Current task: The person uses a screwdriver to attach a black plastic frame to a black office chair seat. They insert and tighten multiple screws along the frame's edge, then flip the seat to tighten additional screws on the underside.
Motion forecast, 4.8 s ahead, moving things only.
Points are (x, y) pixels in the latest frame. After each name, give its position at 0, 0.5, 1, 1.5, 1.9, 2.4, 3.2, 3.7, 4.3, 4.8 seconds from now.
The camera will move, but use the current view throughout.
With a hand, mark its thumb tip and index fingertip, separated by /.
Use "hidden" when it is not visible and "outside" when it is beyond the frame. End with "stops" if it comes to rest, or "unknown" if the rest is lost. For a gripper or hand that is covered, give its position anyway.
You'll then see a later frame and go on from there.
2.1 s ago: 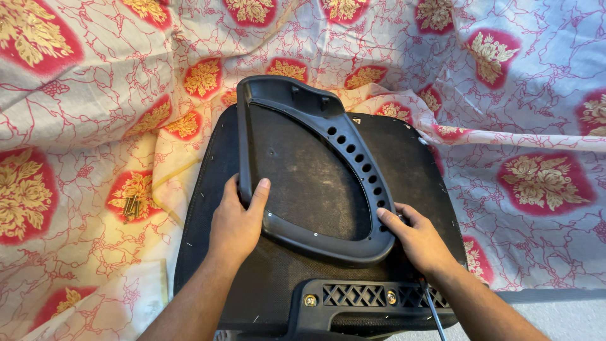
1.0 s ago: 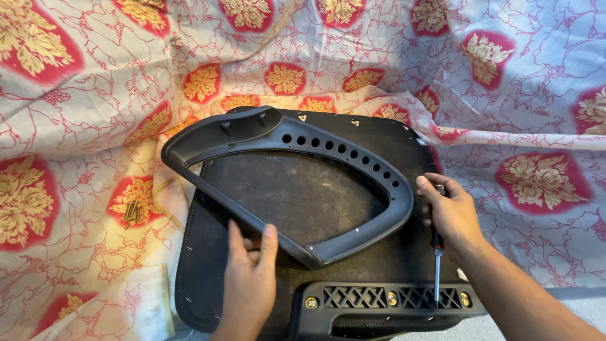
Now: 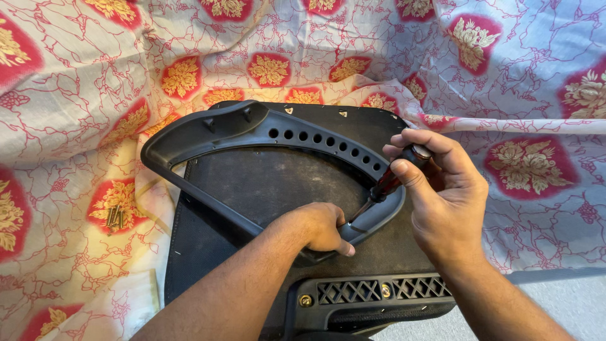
red and black screwdriver: (388, 182) (373, 187) (373, 188) (373, 185) (367, 190) (363, 182) (368, 179) (356, 183) stops
left hand: (351, 255)/(339, 226) (349, 255)/(337, 223) (349, 255)/(336, 224) (349, 256)/(335, 224) (349, 257)/(336, 225) (362, 211)/(372, 179) (382, 198)/(373, 169) (370, 209)/(358, 183) (370, 202)/(351, 175) (375, 205)/(364, 179)
right hand: (398, 165)/(406, 137) (370, 178)/(381, 146) (381, 186)/(385, 146) (375, 185)/(385, 143) (361, 188)/(370, 156) (364, 182)/(356, 142) (380, 174)/(369, 145) (373, 177)/(359, 153) (366, 178)/(358, 150) (372, 174)/(366, 150)

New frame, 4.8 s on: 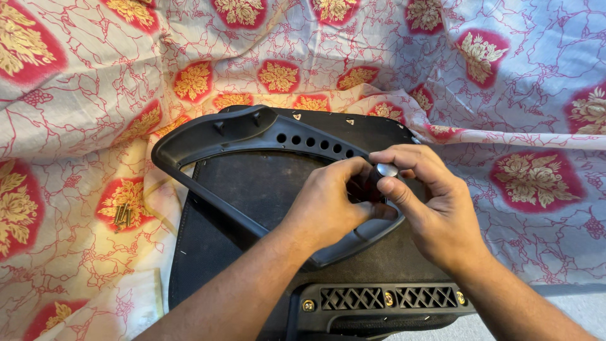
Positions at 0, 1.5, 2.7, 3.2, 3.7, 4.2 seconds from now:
right hand: (383, 183)/(378, 159) (369, 183)/(359, 156) (376, 186)/(366, 159) (381, 184)/(371, 159) (379, 183)/(372, 157) (381, 184)/(375, 154)

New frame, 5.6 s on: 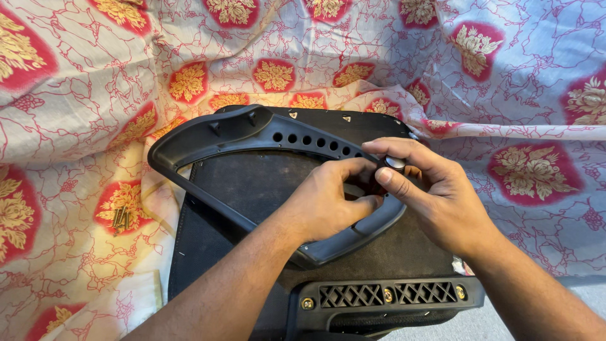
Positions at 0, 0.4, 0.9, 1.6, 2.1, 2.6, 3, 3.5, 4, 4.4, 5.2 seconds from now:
red and black screwdriver: (376, 184) (376, 185) (365, 178) (371, 177) (376, 181) (378, 183) (378, 185) (378, 184) (383, 187) (385, 186) (492, 188)
left hand: (387, 204)/(386, 183) (388, 204)/(375, 184) (377, 196)/(364, 179) (378, 202)/(372, 186) (366, 267)/(333, 224) (354, 257)/(337, 230) (354, 258)/(337, 231) (355, 258)/(339, 231) (355, 257)/(338, 231) (354, 258)/(340, 227) (351, 230)/(350, 224)
right hand: (380, 176)/(369, 152) (378, 179)/(366, 148) (379, 173)/(367, 149) (381, 171)/(379, 144) (384, 170)/(388, 140) (390, 170)/(387, 143) (385, 176)/(391, 144) (388, 179)/(397, 144) (394, 183)/(393, 147) (398, 187)/(396, 143) (512, 138)/(531, 107)

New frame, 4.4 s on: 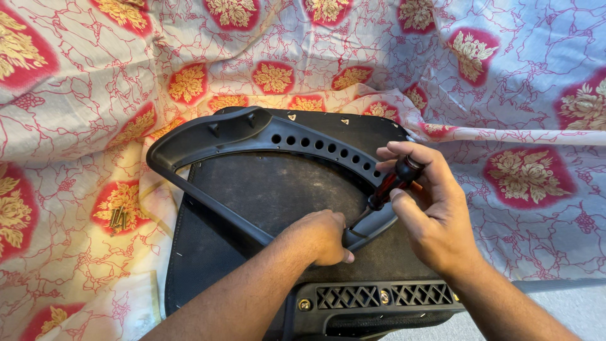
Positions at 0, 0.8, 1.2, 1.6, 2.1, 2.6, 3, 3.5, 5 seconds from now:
red and black screwdriver: (383, 190) (489, 194) (438, 267) (427, 269) (425, 271) (423, 271) (422, 273) (423, 272) (426, 265)
left hand: (352, 261)/(338, 230) (349, 234)/(347, 228) (351, 232)/(346, 229) (353, 233)/(340, 221) (354, 233)/(338, 221) (350, 231)/(335, 224) (348, 200)/(339, 198) (126, 204)/(126, 215) (242, 201)/(198, 204)
right hand: (396, 192)/(394, 149) (508, 145)/(527, 115) (402, 205)/(417, 187) (389, 208)/(391, 193) (393, 203)/(387, 197) (393, 204)/(387, 199) (392, 204)/(387, 197) (394, 206)/(387, 203) (403, 200)/(404, 195)

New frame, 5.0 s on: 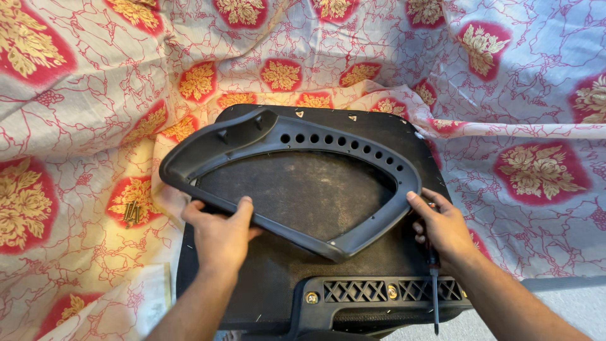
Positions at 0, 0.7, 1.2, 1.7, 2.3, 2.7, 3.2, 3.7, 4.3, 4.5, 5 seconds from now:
red and black screwdriver: (434, 263) (431, 180) (420, 196) (411, 197) (399, 200) (401, 202) (406, 198) (402, 197) (400, 196) (400, 198) (404, 193)
small silver screw: (332, 243) (360, 230) (378, 221) (374, 221) hidden hidden hidden hidden hidden hidden hidden
left hand: (248, 198)/(205, 200) (360, 276)/(344, 240) (384, 256)/(364, 237) (384, 255)/(361, 234) (384, 256)/(361, 238) (382, 257)/(361, 233) stops
right hand: (410, 197)/(412, 192) (451, 151)/(474, 116) (433, 176)/(450, 143) (421, 178)/(433, 149) (399, 192)/(408, 159) (408, 199)/(415, 165) (407, 192)/(415, 156) (407, 195)/(417, 153) (411, 191)/(418, 154) (402, 193)/(412, 155) (410, 185)/(424, 145)

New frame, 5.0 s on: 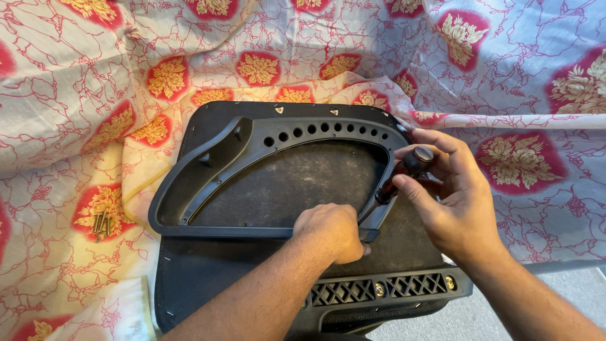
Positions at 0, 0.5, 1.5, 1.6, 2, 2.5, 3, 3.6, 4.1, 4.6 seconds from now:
left hand: (368, 253)/(344, 231) (366, 254)/(344, 233) (379, 263)/(348, 240) (376, 260)/(346, 249) (364, 256)/(345, 247) stops
right hand: (397, 180)/(410, 139) (400, 184)/(407, 143) (397, 188)/(402, 148) (399, 189)/(405, 149) (394, 191)/(403, 153) (398, 187)/(413, 147) (406, 181)/(420, 145) (399, 191)/(416, 155) (398, 189)/(423, 146) (404, 190)/(421, 148)

